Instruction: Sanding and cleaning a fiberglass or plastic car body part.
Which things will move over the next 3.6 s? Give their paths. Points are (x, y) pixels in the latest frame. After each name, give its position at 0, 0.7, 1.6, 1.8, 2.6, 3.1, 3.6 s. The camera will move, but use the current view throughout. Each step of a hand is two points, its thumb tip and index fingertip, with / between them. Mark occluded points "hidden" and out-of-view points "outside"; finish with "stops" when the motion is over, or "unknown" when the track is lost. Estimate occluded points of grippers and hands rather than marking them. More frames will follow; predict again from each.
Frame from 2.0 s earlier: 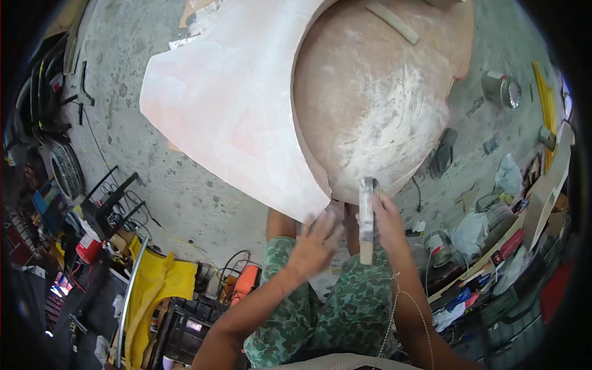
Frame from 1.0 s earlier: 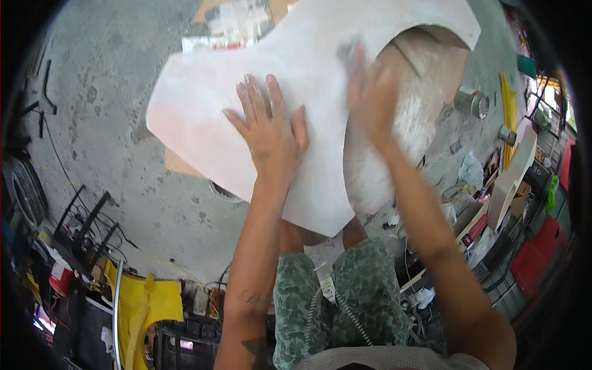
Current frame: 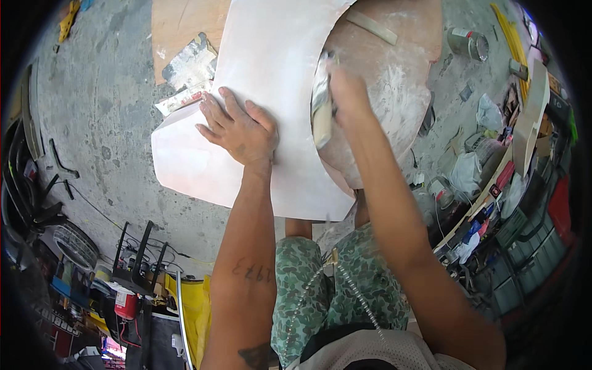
wooden sanding stick with sandpaper: (322, 100) (322, 120) (320, 135) (333, 83) (359, 80) outside (374, 119)
left hand: (250, 104)/(222, 90) (252, 106)/(224, 92) (252, 105)/(223, 90) (253, 103)/(224, 87) (250, 104)/(224, 89) (266, 95)/(239, 79) (249, 97)/(220, 83)
right hand: (325, 63)/(315, 72) (325, 70)/(319, 80) (326, 68)/(318, 74) (342, 68)/(322, 71) (361, 49)/(359, 45) outside (371, 123)/(375, 103)

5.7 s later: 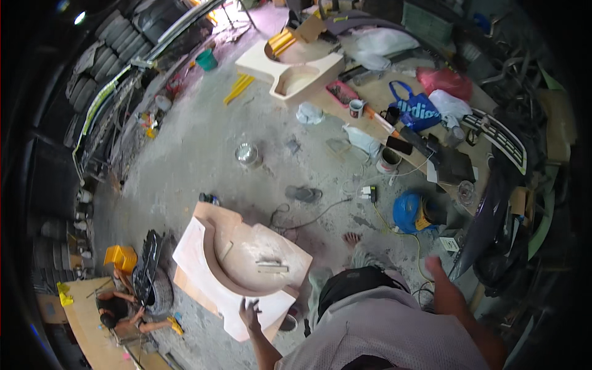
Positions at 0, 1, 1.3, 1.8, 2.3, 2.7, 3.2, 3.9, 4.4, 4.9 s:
yellow-green cloth: hidden (314, 114) (314, 115) (309, 132) (282, 139) (252, 175) (246, 247) (264, 300) (216, 286) (253, 322)
left hand: (251, 303)/(243, 297) (297, 198)/(299, 202) (308, 208)/(309, 212) (306, 214)/(307, 217) (403, 232)/(407, 229) (399, 225)/(401, 222) (396, 180)/(395, 185) (322, 280)/(324, 280) (420, 284)/(420, 279) (397, 343)/(399, 339)
right hand: (425, 258)/(425, 263) (335, 161)/(335, 154) (320, 162)/(319, 157) (321, 130)/(325, 131) (280, 126)/(278, 131) (239, 165)/(237, 173) (228, 244)/(231, 253) (283, 298)/(266, 303) (218, 286)/(213, 288) (273, 309)/(265, 316)

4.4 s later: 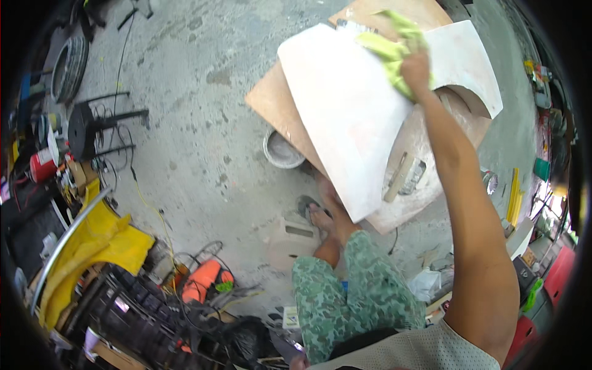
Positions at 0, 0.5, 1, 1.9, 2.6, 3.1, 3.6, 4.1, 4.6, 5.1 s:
yellow-green cloth: (396, 51) (333, 120) (308, 29) (392, 94) (379, 69) (349, 53) (391, 82) (442, 140) (355, 44) (404, 244)
left hand: (292, 334)/(297, 335) (228, 317)/(234, 319) (238, 151)/(243, 156) (306, 45)/(290, 38) (307, 46)/(285, 40) (294, 41)/(280, 35) (218, 102)/(212, 103) (288, 57)/(282, 50) (320, 61)/(319, 56) (378, 256)/(387, 244)
right hand: (403, 61)/(401, 47) (341, 161)/(330, 138) (292, 36)/(302, 21) (369, 106)/(381, 87) (361, 95)/(358, 76) (335, 90)/(340, 70) (367, 106)/(380, 91) (434, 138)/(441, 143) (332, 106)/(349, 89) (381, 267)/(374, 262)

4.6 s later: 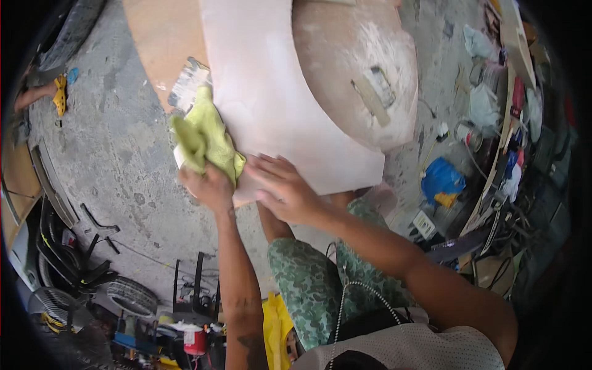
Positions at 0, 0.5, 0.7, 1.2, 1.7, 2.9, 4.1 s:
yellow-green cloth: (205, 139) (428, 180) (431, 162) (244, 134) (288, 124) (306, 117) outside
left hand: (216, 159)/(210, 151) (421, 187)/(420, 168) (427, 188)/(422, 165) (248, 217)/(227, 209) (232, 179)/(206, 166) (141, 266)/(148, 264) (77, 31)/(81, 34)
right hand: (268, 190)/(256, 164) (431, 192)/(425, 184) (432, 177)/(433, 161) (244, 160)/(233, 129) (311, 144)/(295, 121) (268, 126)/(295, 108) outside

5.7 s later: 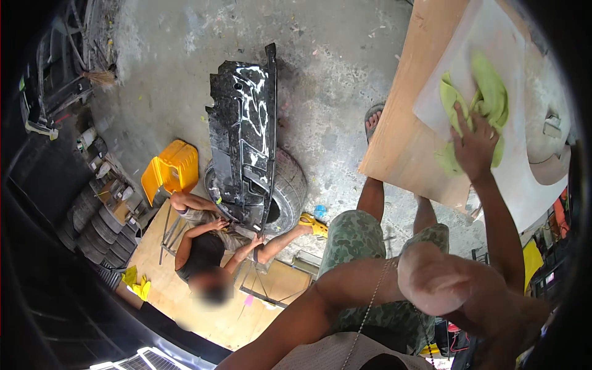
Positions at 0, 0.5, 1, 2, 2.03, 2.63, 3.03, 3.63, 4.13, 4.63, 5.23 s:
yellow-green cloth: (475, 106) (452, 90) (499, 76) (507, 204) (503, 200) (482, 5) (479, 81) (493, 54) (511, 167) (511, 121) (440, 69)
left hand: (426, 237)/(462, 284) (442, 242)/(467, 275) (395, 178)/(400, 179) (485, 210)/(480, 189) (492, 216)/(489, 189) (492, 29)/(478, 10) (470, 118)/(477, 94) (492, 91)/(489, 68) (492, 187)/(503, 178) (500, 148)/(505, 135) (444, 104)/(432, 86)
right hand: (458, 119)/(464, 95) (443, 95)/(445, 69) (495, 84)/(512, 78) (516, 212)/(516, 209) (509, 211)/(509, 205) (526, 196)/(535, 199) stops

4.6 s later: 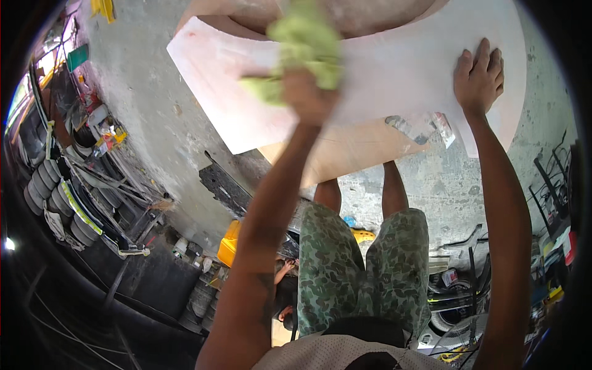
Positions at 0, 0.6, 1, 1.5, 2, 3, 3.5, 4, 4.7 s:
yellow-green cloth: (301, 51) (219, 122) (411, 68) (225, 95) (432, 42) outside hidden outside outside
left hand: (335, 77)/(315, 67) (249, 126)/(240, 124) (409, 110)/(414, 88) (249, 112)/(235, 102) (445, 85)/(441, 60) (493, 4)/outside unknown
right hand: (465, 52)/(485, 39) (466, 54)/(486, 41) (479, 60)/(493, 46) (417, 277)/(420, 274) (427, 271)/(424, 267) (532, 215)/(527, 210) (558, 188)/(554, 185) unknown

